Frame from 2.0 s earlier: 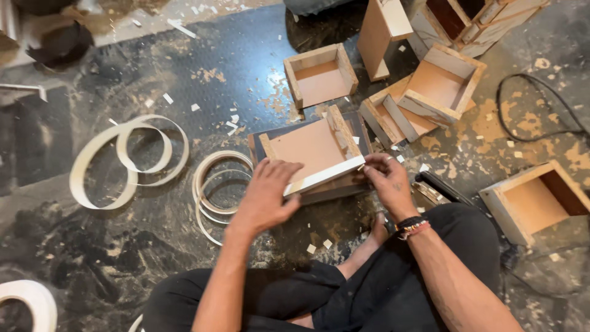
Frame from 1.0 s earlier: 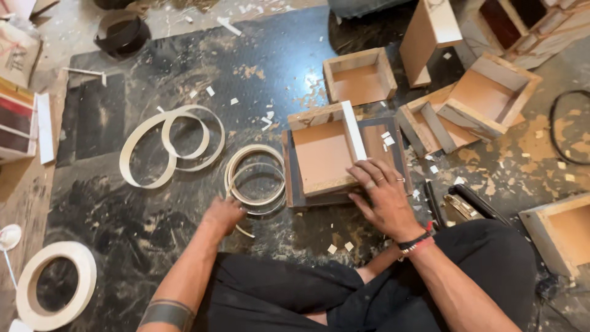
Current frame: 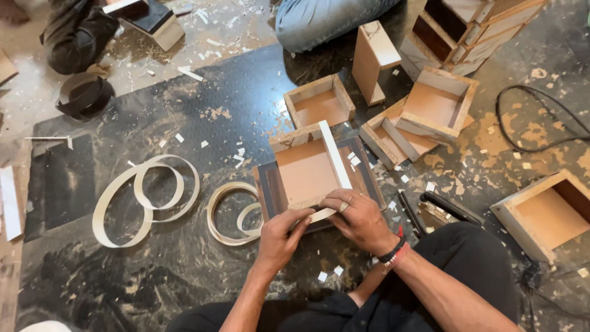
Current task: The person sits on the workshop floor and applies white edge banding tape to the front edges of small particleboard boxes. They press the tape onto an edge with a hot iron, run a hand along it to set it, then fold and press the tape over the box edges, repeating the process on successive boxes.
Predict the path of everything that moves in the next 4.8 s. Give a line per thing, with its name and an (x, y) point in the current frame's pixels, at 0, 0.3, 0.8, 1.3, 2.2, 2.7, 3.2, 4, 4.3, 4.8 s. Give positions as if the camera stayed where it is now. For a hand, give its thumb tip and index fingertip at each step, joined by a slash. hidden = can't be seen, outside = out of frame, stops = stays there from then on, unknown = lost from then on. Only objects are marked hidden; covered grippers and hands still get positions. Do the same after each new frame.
small coil of white edge banding tape: (236, 214) (235, 210) (233, 212) (235, 214) (237, 215) (234, 216) (232, 218) (228, 219) stops
metal clothes iron with black handle: (435, 212) (435, 212) (435, 212) (435, 212) (435, 212) (436, 211) (444, 187) (340, 189) (323, 197) (310, 200)
left hand: (308, 220)/(310, 211) (318, 207)/(318, 200) (307, 206)/(306, 195) (314, 211)/(307, 199) (323, 203)/(325, 194) (322, 204)/(325, 194) (322, 204)/(324, 195) (305, 209)/(305, 199) (290, 214)/(289, 204) (285, 206)/(283, 207)
right hand: (328, 218)/(322, 202) (338, 207)/(336, 193) (348, 196)/(345, 183) (347, 195)/(342, 184) (350, 190)/(349, 168) (436, 194)/(445, 211) (430, 175)/(443, 157) (329, 167)/(343, 147) (315, 175)/(325, 156) (301, 180)/(310, 159)

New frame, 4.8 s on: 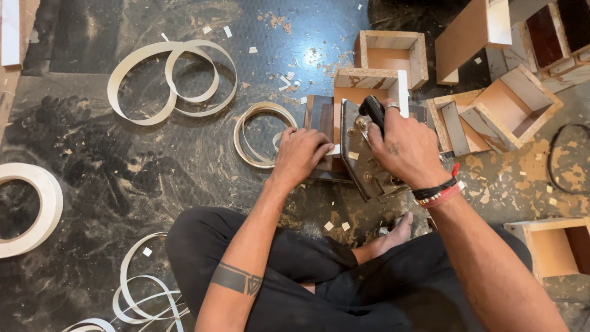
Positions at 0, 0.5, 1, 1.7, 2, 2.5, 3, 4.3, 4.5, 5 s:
small particleboard box with white edging: (369, 107) (370, 107) (372, 108) (372, 108) (372, 108) (372, 108) (372, 108) (375, 113) (377, 112) (380, 113)
metal clothes iron with black handle: (375, 148) (375, 147) (377, 147) (383, 149) (425, 155) (365, 146) (417, 151) (453, 163) (470, 183) (453, 205)
left hand: (332, 146)/(327, 146) (332, 144)/(331, 136) (326, 155)/(339, 143) (307, 151)/(311, 134) (317, 165)/(322, 148) (301, 148)/(309, 139) (306, 153)/(316, 142) (346, 156)/(348, 139) stops
right hand: (372, 124)/(386, 107) (372, 123)/(386, 105) (372, 124)/(385, 105) (378, 125)/(393, 109) (424, 129)/(445, 113) (351, 121)/(366, 122) (408, 128)/(427, 114) (451, 143)/(462, 130) (467, 172)/(476, 153) (456, 206)/(460, 201)

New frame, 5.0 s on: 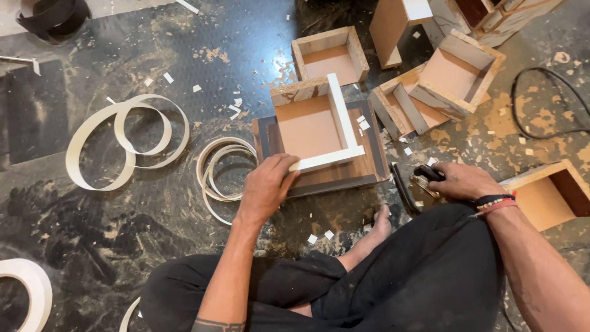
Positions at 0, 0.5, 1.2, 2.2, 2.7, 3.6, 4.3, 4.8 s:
left hand: (297, 172)/(295, 158) (293, 161)/(296, 159) (311, 166)/(319, 149) (307, 170)/(302, 151) (338, 167)/(335, 130) (310, 173)/(297, 144) (308, 173)/(299, 143) (308, 172)/(302, 146)
right hand: (430, 186)/(434, 179) (288, 134)/(293, 130) (339, 100)/(351, 86) (305, 140)/(307, 103) (345, 114)/(356, 90) (365, 146)/(364, 145) (364, 146)/(368, 142) (357, 148)/(367, 147)

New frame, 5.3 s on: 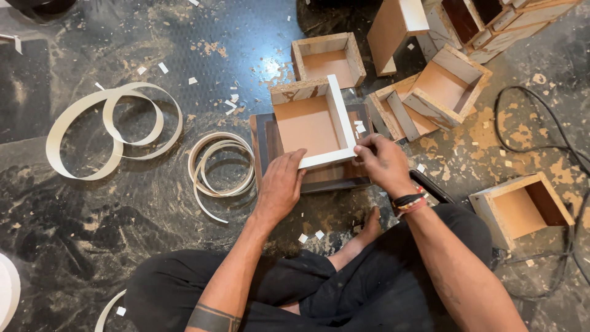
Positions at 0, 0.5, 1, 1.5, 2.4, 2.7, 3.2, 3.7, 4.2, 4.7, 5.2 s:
small particleboard box with white edging: (313, 122) (312, 123) (313, 123) (313, 122) (313, 124) (314, 124) (313, 123) (315, 126) (317, 135) (321, 137) (320, 130)
left hand: (304, 171)/(302, 149) (303, 171)/(302, 151) (302, 171)/(302, 152) (302, 171)/(302, 153) (301, 170)/(302, 153) (302, 173)/(293, 153) (297, 171)/(295, 160) (310, 176)/(301, 168) (346, 194)/(350, 164) (315, 187)/(317, 165) (259, 171)/(263, 155)
right hand: (359, 149)/(360, 148) (359, 146)/(360, 151) (361, 146)/(360, 149) (358, 144)/(357, 149) (364, 148)/(357, 150) (373, 141)/(366, 136) (283, 160)/(280, 125) (338, 142)/(347, 109) (358, 154)/(379, 128) (357, 140)/(377, 98) (334, 178)/(328, 162)

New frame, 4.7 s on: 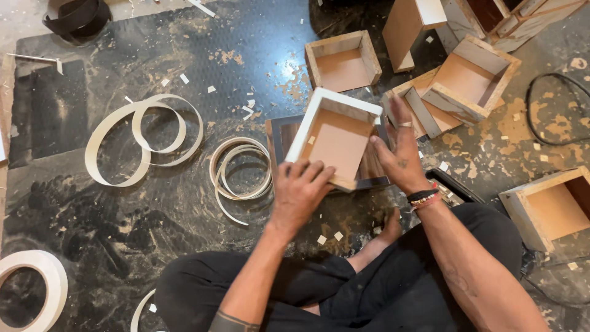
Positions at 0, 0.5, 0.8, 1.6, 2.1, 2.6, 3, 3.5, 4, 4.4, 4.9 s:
small particleboard box with white edging: (335, 138) (335, 131) (333, 129) (334, 126) (337, 125) (332, 121) (332, 121) (332, 121) (326, 122) stops
metal clothes iron with black handle: (448, 189) (448, 189) (448, 189) (448, 189) (448, 189) (448, 189) (441, 188) (449, 159) (390, 144) (353, 156) (346, 156)
left hand: (331, 189)/(332, 166) (276, 174)/(278, 158) (222, 186)/(214, 181) (301, 177)/(308, 175) (326, 170)/(325, 160) (327, 169)/(326, 157) (328, 169)/(327, 159) (328, 166)/(326, 158) (327, 166)/(326, 159) (316, 167)/(312, 153) (309, 165)/(305, 167)
right hand: (372, 140)/(391, 96) (350, 179)/(343, 163) (350, 175)/(346, 158) (355, 174)/(361, 142) (366, 168)/(368, 154) (366, 158)/(365, 143) (427, 172)/(445, 165) (451, 137)/(461, 130) (379, 114)/(397, 107) (339, 125)/(358, 119) (331, 126)/(347, 112)

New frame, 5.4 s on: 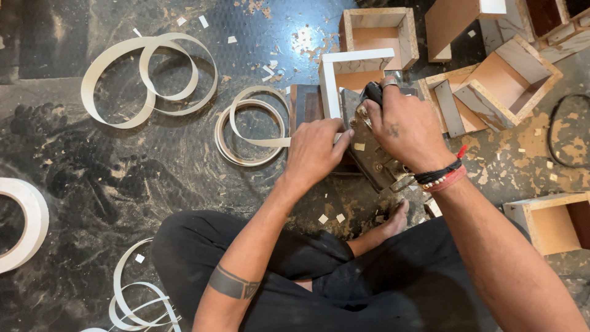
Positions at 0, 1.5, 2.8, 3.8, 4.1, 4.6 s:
metal clothes iron with black handle: (378, 136) (380, 136) (400, 134) (469, 172) (457, 187) (470, 195)
left hand: (352, 132)/(340, 134) (320, 156)/(312, 155) (322, 159)/(325, 151) (370, 145)/(373, 129) (371, 146)/(379, 132) (369, 148)/(379, 126)
right hand: (368, 102)/(387, 91) (373, 107)/(390, 102) (386, 100)/(399, 101) (462, 152)/(465, 155) (446, 178)/(450, 179) (404, 149)/(411, 121)

